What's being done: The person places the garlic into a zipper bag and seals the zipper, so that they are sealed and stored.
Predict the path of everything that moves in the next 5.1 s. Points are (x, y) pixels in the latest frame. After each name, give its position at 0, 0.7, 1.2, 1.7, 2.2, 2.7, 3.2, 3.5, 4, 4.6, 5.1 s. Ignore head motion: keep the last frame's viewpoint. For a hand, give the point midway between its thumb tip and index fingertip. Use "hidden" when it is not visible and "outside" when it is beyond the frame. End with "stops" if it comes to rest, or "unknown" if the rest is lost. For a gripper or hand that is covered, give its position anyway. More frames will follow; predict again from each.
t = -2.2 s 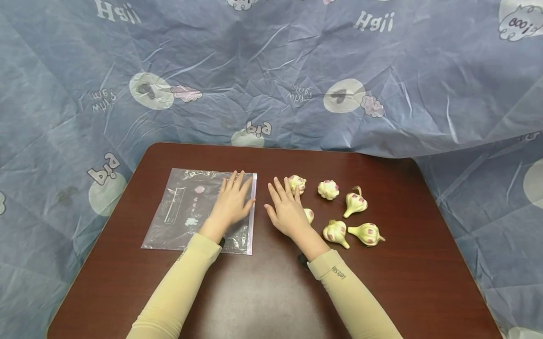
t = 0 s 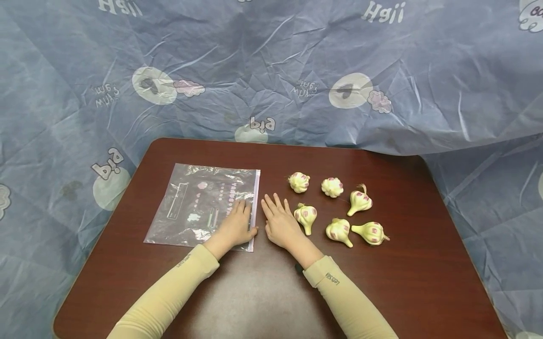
left hand: (259, 216) (254, 220) (254, 225) (254, 229) (236, 219) (239, 214) (254, 203) (251, 205) (244, 204) (229, 198) (239, 199)
right hand: (270, 211) (263, 219) (259, 216) (257, 215) (258, 215) (258, 216) (258, 215) (253, 213) (251, 213) (257, 214) (261, 216)

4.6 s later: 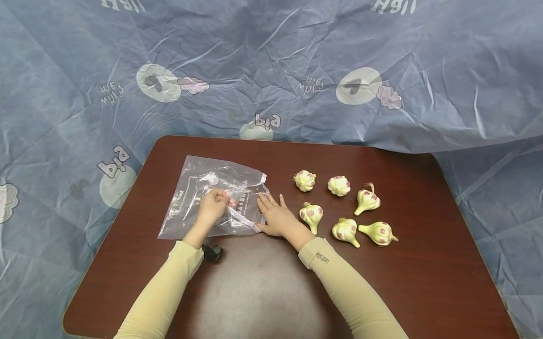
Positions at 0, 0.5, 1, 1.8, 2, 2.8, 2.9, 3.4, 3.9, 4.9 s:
clear plastic zipper bag: (214, 199) (218, 198) (218, 199) (219, 201) (218, 201) (221, 203) stops
left hand: (234, 197) (243, 198) (239, 195) (246, 195) (247, 196) (251, 195) stops
right hand: (262, 213) (266, 215) (265, 213) (264, 209) (264, 206) (304, 195) (310, 195) (357, 199) (388, 218) (388, 231)

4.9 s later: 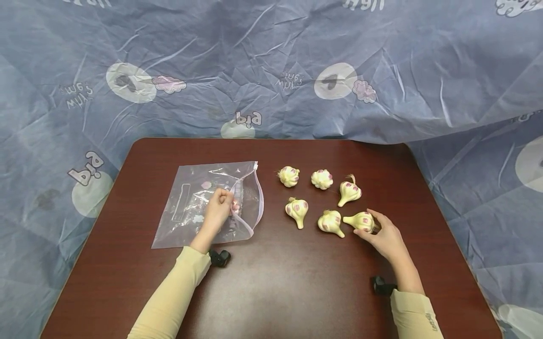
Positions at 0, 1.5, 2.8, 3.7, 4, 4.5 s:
garlic bulb with purple marks: (363, 222) (273, 190) (250, 201) (247, 202) (245, 205) (244, 206)
right hand: (369, 220) (278, 190) (254, 201) (253, 202) (252, 205) (260, 200)

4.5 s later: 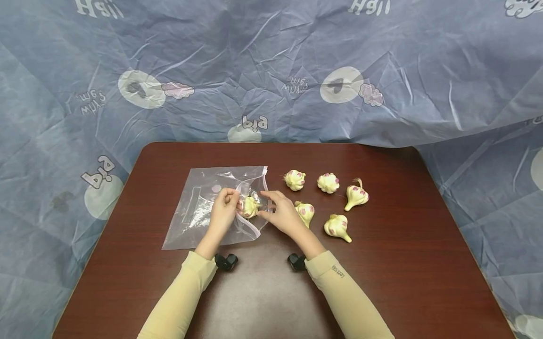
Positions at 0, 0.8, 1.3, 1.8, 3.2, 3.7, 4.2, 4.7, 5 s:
clear plastic zipper bag: (216, 207) (219, 208) (219, 209) (219, 209) (218, 211) (220, 210) (224, 210) (225, 211) (228, 213)
garlic bulb with purple marks: (337, 226) (337, 226) (337, 226) (337, 226) (339, 226) (334, 213) (300, 201) (272, 211) (266, 213)
left hand: (245, 193) (246, 194) (245, 195) (246, 195) (245, 196) (247, 196) (252, 197) stops
right hand: (266, 203) (312, 191) (339, 198) (340, 211) (344, 223) (338, 210) (304, 200) (274, 209) (269, 212)

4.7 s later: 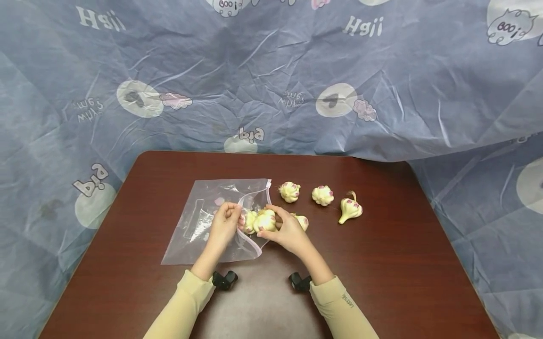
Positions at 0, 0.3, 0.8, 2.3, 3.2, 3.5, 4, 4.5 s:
garlic bulb with purple marks: (266, 221) (259, 224) (252, 224) (247, 221) stops
garlic bulb with purple marks: (300, 223) (300, 223) (300, 223) (300, 223) (298, 224) (298, 224) (295, 216) (266, 208)
right hand: (268, 219) (263, 222) (255, 226) (304, 205) (302, 222) (302, 224) (297, 216) (269, 209)

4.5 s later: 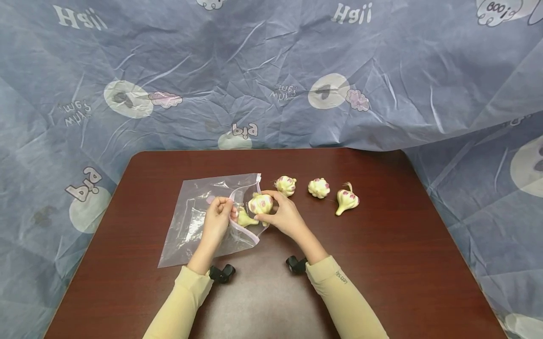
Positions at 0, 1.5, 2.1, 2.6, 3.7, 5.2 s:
garlic bulb with purple marks: (260, 204) (247, 217) stops
garlic bulb with curled stem: (347, 200) (347, 200) (347, 200) hidden (347, 200) (302, 193)
right hand: (264, 205) (262, 210) (297, 195) (328, 187) (355, 197) (307, 193)

